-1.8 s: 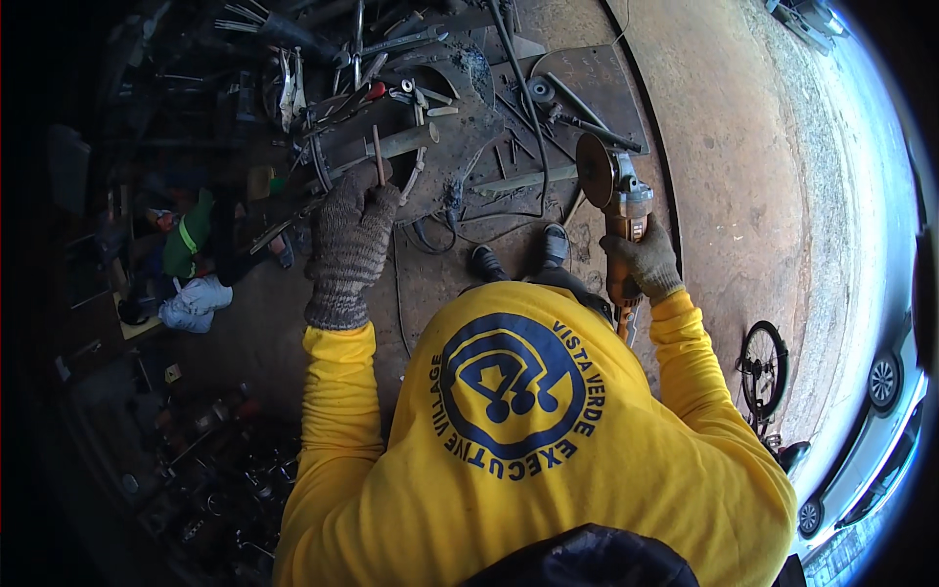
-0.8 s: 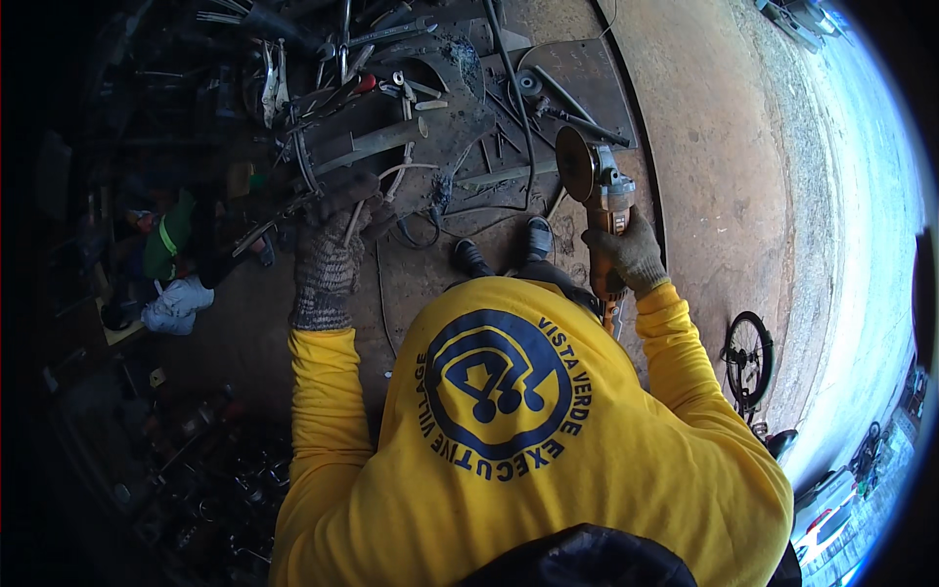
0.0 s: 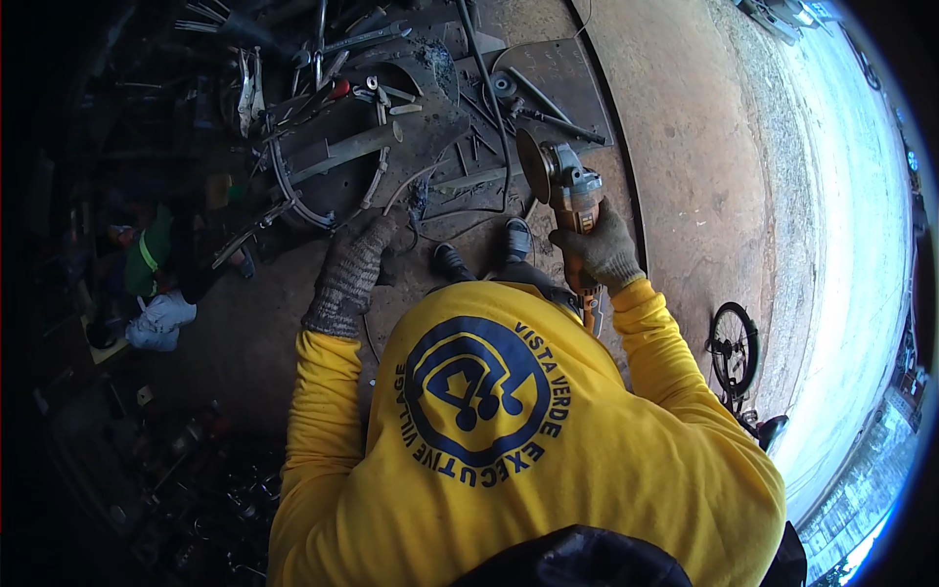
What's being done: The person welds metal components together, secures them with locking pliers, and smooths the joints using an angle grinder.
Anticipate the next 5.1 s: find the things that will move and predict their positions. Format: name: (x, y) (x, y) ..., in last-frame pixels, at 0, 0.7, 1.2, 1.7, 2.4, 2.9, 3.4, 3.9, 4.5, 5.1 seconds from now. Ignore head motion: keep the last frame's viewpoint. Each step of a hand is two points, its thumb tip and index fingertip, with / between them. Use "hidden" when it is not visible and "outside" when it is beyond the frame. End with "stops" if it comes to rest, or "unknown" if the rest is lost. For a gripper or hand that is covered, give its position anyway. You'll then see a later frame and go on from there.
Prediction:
orange angle grinder: (574, 201) (549, 184) (546, 177) stops
thin curved metal rod: (396, 195) (433, 177) (428, 173) (426, 173) (429, 172) (429, 173) (428, 172) (421, 171) stops
left hand: (388, 217)/(396, 215) (425, 205)/(436, 191) (418, 200)/(428, 192) (419, 196)/(431, 189) (416, 197)/(430, 193) (415, 199)/(436, 196) (413, 194)/(435, 192) (406, 195)/(423, 200) (412, 199)/(426, 197) (408, 200)/(422, 191)
right hand: (553, 237)/(572, 202) (538, 227)/(569, 177) (536, 223)/(572, 171) (537, 223)/(576, 170) (543, 226)/(585, 171) unknown

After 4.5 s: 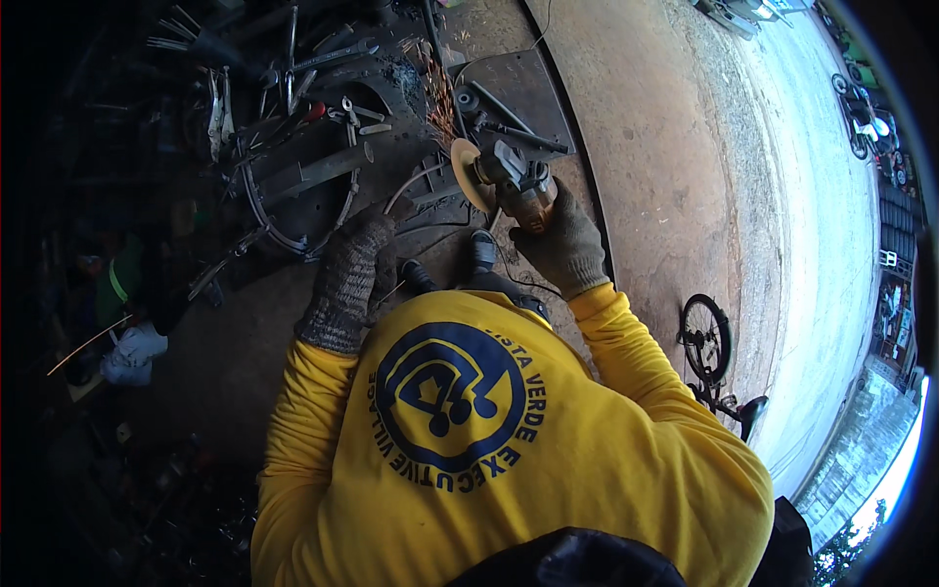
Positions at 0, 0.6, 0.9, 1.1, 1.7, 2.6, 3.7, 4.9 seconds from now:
left hand: (387, 219)/(399, 216) (383, 220)/(395, 210) (386, 220)/(399, 211) (384, 217)/(396, 219) (378, 216)/(384, 234) (382, 218)/(387, 233) (380, 224)/(389, 219) (371, 217)/(372, 234)

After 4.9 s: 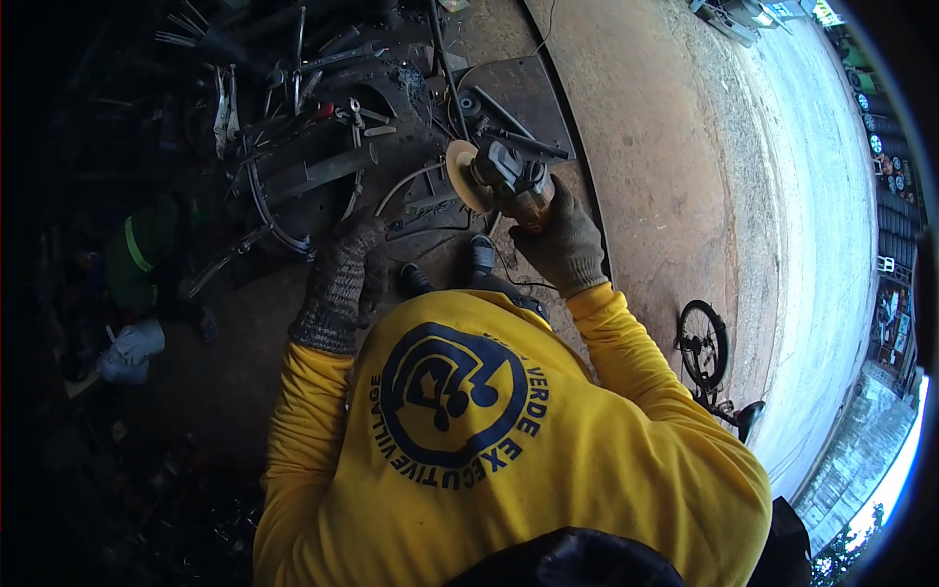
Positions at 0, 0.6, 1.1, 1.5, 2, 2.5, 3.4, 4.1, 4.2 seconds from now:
orange angle grinder: (516, 186) (532, 192) (518, 200) (526, 196) (525, 195) (541, 196) (576, 161) (511, 208) (496, 218)
left hand: (375, 218)/(375, 234) (376, 227)/(406, 215) (366, 230)/(380, 230) (367, 233)/(377, 240) (367, 238)/(374, 244) (362, 237)/(408, 222) (537, 271)/(533, 262) (452, 306)/(449, 283) (443, 313)/(438, 293)
right hand: (515, 230)/(547, 175) (513, 238)/(549, 181) (510, 243)/(541, 181) (511, 244)/(546, 182) (514, 240)/(548, 179) (518, 239)/(552, 191) (577, 162)/(569, 134) (507, 219)/(497, 216) (488, 228)/(484, 226)

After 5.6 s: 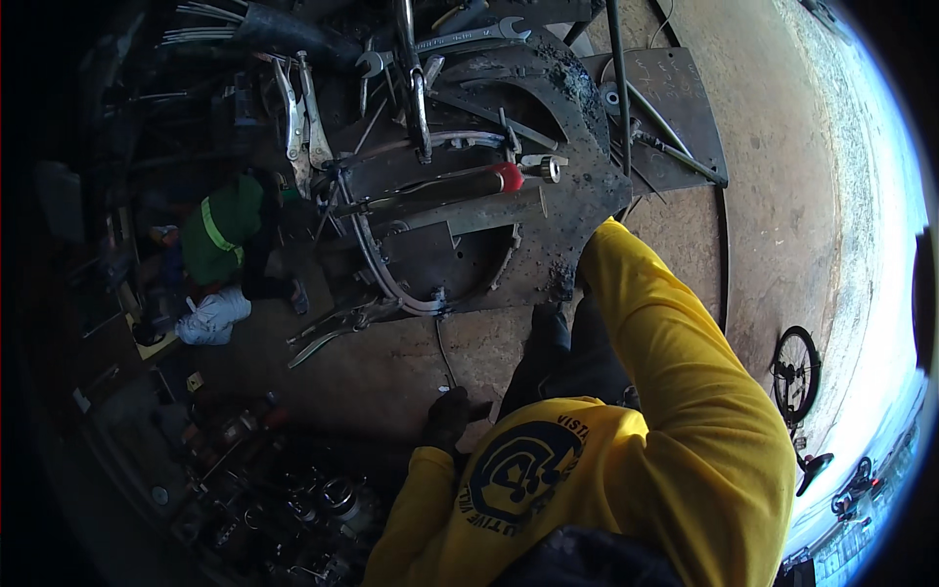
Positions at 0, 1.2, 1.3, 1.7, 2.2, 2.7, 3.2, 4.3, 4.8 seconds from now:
thin curved metal rod: hidden (447, 417) (438, 421) (407, 425) (388, 358) (396, 333) hidden hidden (442, 311)
left hand: (467, 398)/(464, 400) (453, 409)/(453, 375) (438, 436)/(439, 382) (393, 462)/(399, 392) (368, 377)/(404, 356) (384, 380)/(408, 351) (388, 346)/(392, 311) (523, 380)/(533, 343) (496, 357)/(490, 321)
right hand: (547, 196)/(575, 170) (620, 303)/(631, 267) (626, 311)/(630, 278) (615, 320)/(615, 277) (500, 374)/(485, 347) (466, 370)/(461, 353) (498, 298)/(502, 279) (581, 327)/(579, 312) (505, 355)/(505, 336)

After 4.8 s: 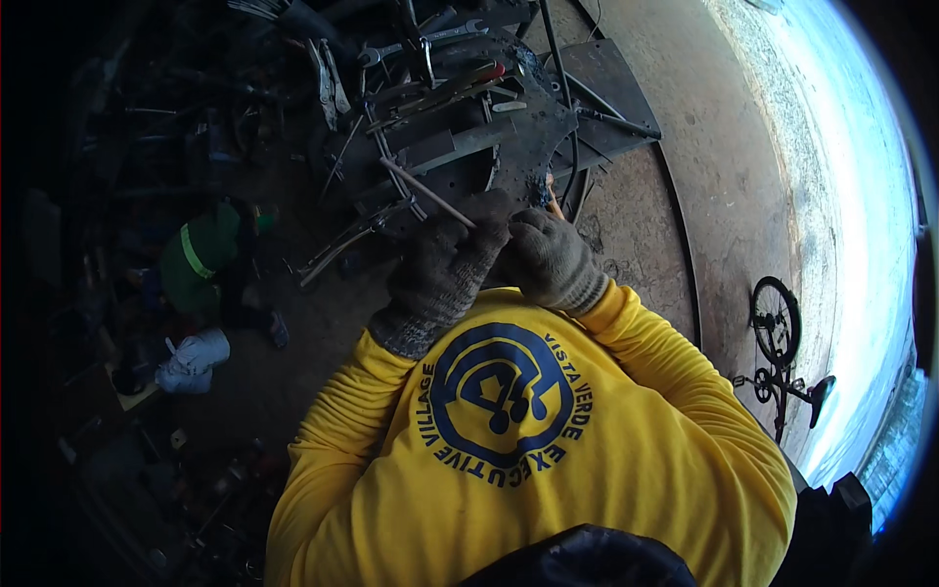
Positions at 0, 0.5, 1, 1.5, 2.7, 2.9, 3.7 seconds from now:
thin curved metal rod: (448, 207) (339, 248) (320, 260) (328, 268) (346, 294) (349, 285) (349, 286)
left hand: (497, 240)/(487, 214) (388, 248)/(395, 239) (382, 261)/(383, 240) (382, 266)/(390, 257) (394, 286)/(399, 271) (396, 282)/(403, 268) (398, 279)/(402, 263)
right hand: (503, 260)/(501, 236) (543, 96)/(542, 86) (480, 73)/(477, 59) (455, 74)/(460, 72) (456, 44)/(435, 34) (451, 45)/(437, 33) (456, 46)/(452, 41)

